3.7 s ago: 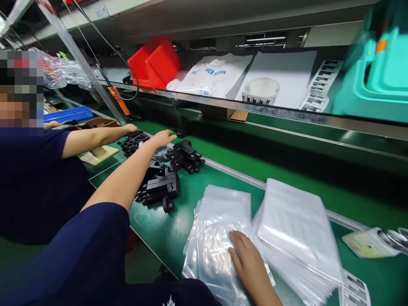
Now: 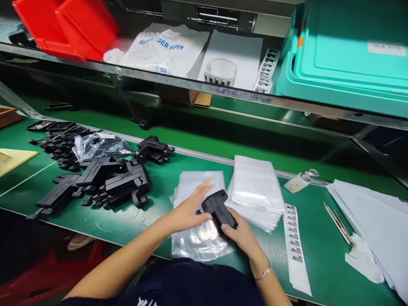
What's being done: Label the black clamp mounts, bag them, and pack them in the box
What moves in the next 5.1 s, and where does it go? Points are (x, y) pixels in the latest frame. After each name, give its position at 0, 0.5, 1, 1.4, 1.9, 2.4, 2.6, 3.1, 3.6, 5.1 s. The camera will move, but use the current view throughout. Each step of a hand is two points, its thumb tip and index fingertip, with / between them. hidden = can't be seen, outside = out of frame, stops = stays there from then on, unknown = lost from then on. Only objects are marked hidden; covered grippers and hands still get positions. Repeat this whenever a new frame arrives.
black clamp mount: (218, 211) (229, 211) (206, 213) (203, 217) (208, 222) (209, 219) (208, 224) (217, 224) (205, 219) (207, 220)
left hand: (208, 215)/(215, 190) (197, 195)/(201, 185) (197, 199)/(200, 195) (195, 204)/(198, 199) (198, 207)/(202, 204) (200, 213)/(202, 202) (199, 204)/(205, 203) (201, 233)/(208, 206) (187, 218)/(195, 199) (199, 220)/(197, 202)
right hand: (222, 226)/(222, 206) (238, 222)/(233, 202) (241, 209)/(232, 214) (228, 214)/(229, 216) (237, 218)/(232, 223) (237, 216)/(233, 224) (234, 223)/(231, 219) (228, 234)/(232, 211) (225, 234)/(228, 214) (239, 222)/(236, 231)

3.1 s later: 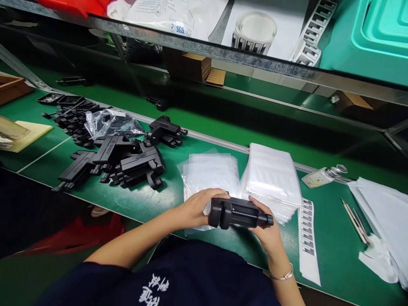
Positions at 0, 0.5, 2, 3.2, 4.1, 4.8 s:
black clamp mount: (236, 213) (224, 208) (226, 209) (233, 207) (234, 205) (231, 203)
left hand: (221, 221)/(228, 195) (208, 206)/(212, 186) (220, 209)/(216, 190) (221, 192)/(223, 186) (225, 200)/(223, 188) (220, 190)/(222, 187)
right hand: (248, 224)/(251, 202) (247, 225)/(248, 205) (260, 214)/(255, 222) (258, 212)/(252, 215) (259, 208)/(251, 207) (255, 208)/(251, 207)

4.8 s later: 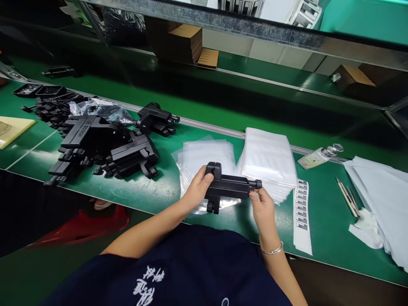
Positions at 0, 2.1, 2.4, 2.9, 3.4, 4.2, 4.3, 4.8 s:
black clamp mount: (226, 186) (241, 197) (243, 197) (231, 197) (216, 198) (215, 189) stops
white strip of labels: (302, 215) (302, 215) (302, 215) (302, 215) (302, 215) (302, 238) (304, 243) (301, 229)
left hand: (213, 174)/(217, 171) (234, 191)/(237, 169) (221, 213)/(229, 181) (210, 180)/(223, 186) (217, 175)/(224, 177) (287, 239)/(287, 228) (304, 255)/(303, 235) (308, 252)/(305, 243)

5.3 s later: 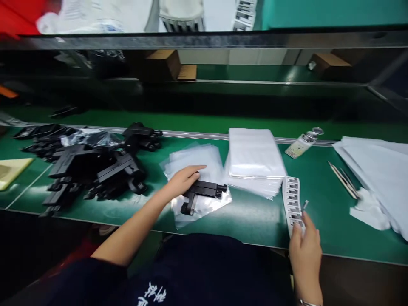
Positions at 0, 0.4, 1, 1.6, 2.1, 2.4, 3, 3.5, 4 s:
black clamp mount: (201, 192) (205, 199) (204, 200) (204, 200) (204, 198) (203, 199) (209, 199) (212, 198) (202, 198)
white strip of labels: (293, 206) (286, 215) stops
small label sticker: (305, 205) (207, 199) (206, 198) (206, 198) (206, 198) (205, 199) (208, 199) (206, 200) (203, 201)
left hand: (204, 177)/(210, 171) (196, 194)/(198, 181) (195, 194)/(198, 182) (195, 194)/(197, 181) (195, 216)/(202, 205) (192, 217)/(199, 211) (198, 210)/(205, 203) (206, 214)/(213, 203) (177, 183)/(183, 177)
right hand: (293, 224)/(295, 211) (214, 192)/(216, 198) (211, 192)/(212, 198) (210, 192)/(213, 198) (210, 192)/(212, 199) (210, 192)/(212, 199) (220, 202)/(217, 184) (220, 202)/(218, 186) (215, 207)/(212, 188)

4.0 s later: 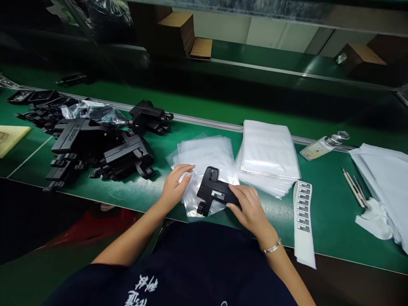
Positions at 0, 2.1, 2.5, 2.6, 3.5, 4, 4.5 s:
black clamp mount: (215, 191) (269, 217) (220, 198) (216, 202) (211, 200) (210, 191) (245, 250)
clear plastic bag: (205, 183) (206, 191) (197, 178) (197, 184) (233, 218) (210, 178) (257, 233)
left hand: (191, 174)/(196, 168) (196, 182)/(196, 185) (200, 188)/(200, 192) (200, 186)/(201, 191) (213, 209)/(226, 197) (207, 226)/(211, 175) (239, 272)/(254, 233)
right hand: (229, 202)/(229, 184) (270, 209)/(258, 194) (232, 203)/(231, 189) (230, 206)/(228, 191) (220, 210)/(206, 204) unknown

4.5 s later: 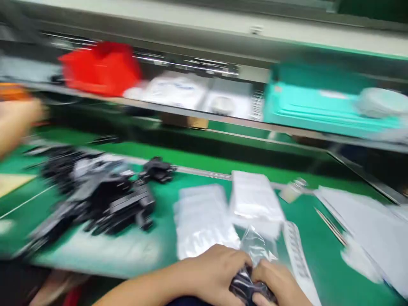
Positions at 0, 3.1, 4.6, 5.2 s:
black clamp mount: hidden (211, 226) (220, 231) (220, 231)
left hand: outside/(255, 267) (215, 232)/(219, 222) (216, 235)/(211, 217) (213, 223)/(212, 221)

